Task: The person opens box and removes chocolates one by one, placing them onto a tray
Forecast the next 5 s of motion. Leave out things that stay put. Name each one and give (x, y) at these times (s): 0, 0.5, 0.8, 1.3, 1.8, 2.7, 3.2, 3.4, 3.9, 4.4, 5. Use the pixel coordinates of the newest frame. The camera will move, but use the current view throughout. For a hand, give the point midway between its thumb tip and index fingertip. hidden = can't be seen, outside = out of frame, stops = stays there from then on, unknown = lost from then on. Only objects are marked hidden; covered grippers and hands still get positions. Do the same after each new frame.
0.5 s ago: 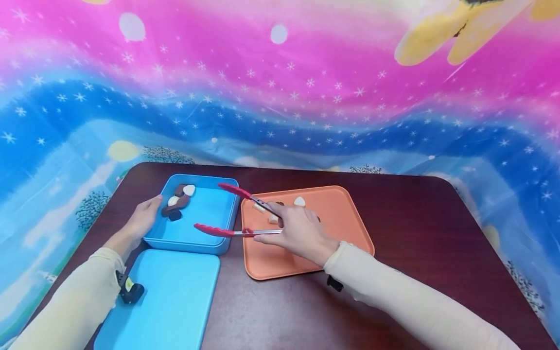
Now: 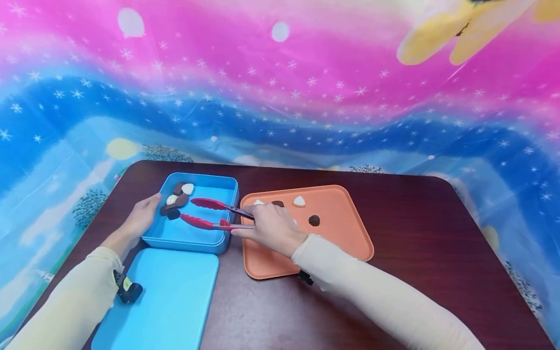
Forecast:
red kitchen tongs: (221, 217) (210, 214) (207, 214) (202, 216) (200, 217) (218, 213) (227, 214) (235, 216) (259, 219) (283, 222) (310, 229)
dark round chocolate: (173, 214) (173, 214) (173, 214) (174, 214) (170, 211) (182, 204) (191, 203) (195, 205) (214, 204) (240, 205) (269, 210)
right hand: (238, 226) (227, 222) (225, 225) (221, 228) (220, 227) (236, 224) (248, 226) (255, 225) (275, 229) (300, 233) (329, 239)

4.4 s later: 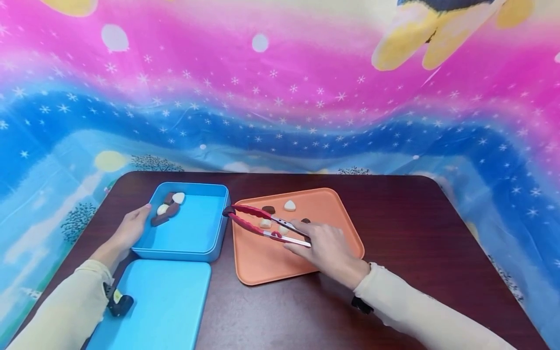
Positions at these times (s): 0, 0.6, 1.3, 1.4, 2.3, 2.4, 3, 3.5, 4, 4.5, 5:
red kitchen tongs: (271, 226) (298, 231) (322, 241) (319, 246) (316, 248) (316, 246) (306, 235) (278, 230) (251, 223) (222, 210) (207, 205)
dark round chocolate: (228, 211) (257, 215) (281, 224) (279, 229) (271, 248) stops
right hand: (288, 235) (317, 241) (341, 253) (340, 257) (329, 254) (328, 252) (317, 239) (292, 235) (266, 233) (237, 213) (223, 203)

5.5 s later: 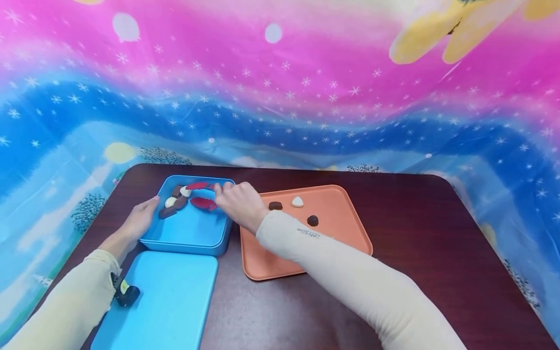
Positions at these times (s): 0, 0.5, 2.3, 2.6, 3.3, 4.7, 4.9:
red kitchen tongs: (208, 195) (203, 195) (222, 207) (230, 210) (263, 226) (350, 223) (355, 222)
white heart-shaped chocolate: (185, 192) (186, 189) (189, 193) (196, 193) (226, 205) (314, 198) (318, 199)
right hand: (222, 191) (217, 191) (241, 216) (251, 220) (286, 235) (367, 236) (368, 236)

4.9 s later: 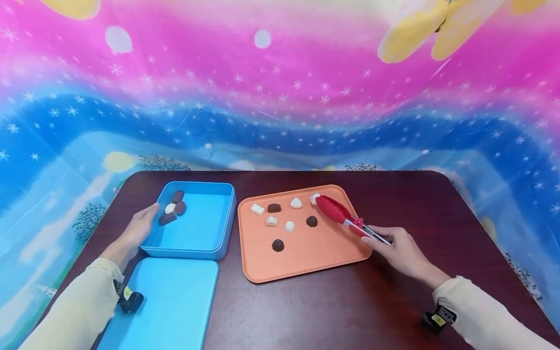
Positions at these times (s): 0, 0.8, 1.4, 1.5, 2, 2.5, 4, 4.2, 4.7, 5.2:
red kitchen tongs: (353, 221) (358, 225) (346, 223) (339, 221) (294, 220) (263, 215) (208, 214) (204, 212) (199, 210) (207, 207)
right hand: (366, 234) (372, 238) (362, 232) (355, 231) (310, 230) (279, 229) (222, 219) (219, 215) (216, 212) (224, 214)

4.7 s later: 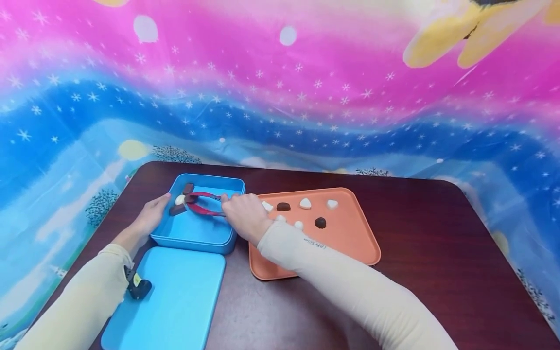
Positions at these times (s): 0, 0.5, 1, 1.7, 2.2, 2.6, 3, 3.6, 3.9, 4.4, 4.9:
red kitchen tongs: (211, 204) (218, 201) (227, 211) (243, 221) (251, 222) (267, 229) (286, 239) (310, 256) (330, 256) (352, 260) (356, 255)
brown round chocolate: (190, 199) (191, 192) (195, 199) (206, 207) (213, 204) (227, 207) (244, 217) (266, 233) (288, 231) (309, 235) (313, 234)
right hand: (227, 207) (235, 210) (248, 222) (261, 231) (272, 234) (286, 240) (304, 250) (325, 267) (346, 267) (366, 271) (372, 269)

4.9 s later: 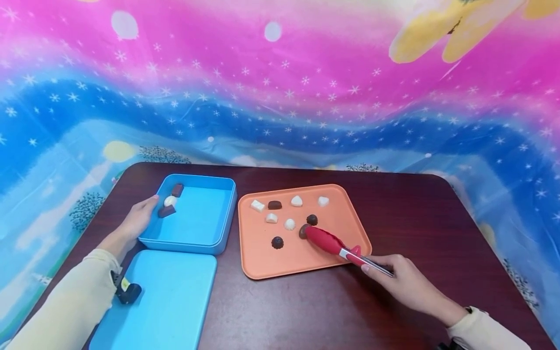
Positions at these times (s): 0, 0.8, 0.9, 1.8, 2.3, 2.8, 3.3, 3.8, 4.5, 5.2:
red kitchen tongs: (347, 252) (351, 241) (349, 239) (336, 228) (319, 221) (298, 211) (268, 208) (235, 214) (212, 218) (200, 215)
right hand: (363, 265) (368, 254) (367, 251) (352, 234) (335, 229) (312, 220) (282, 218) (248, 220) (224, 219) (211, 216)

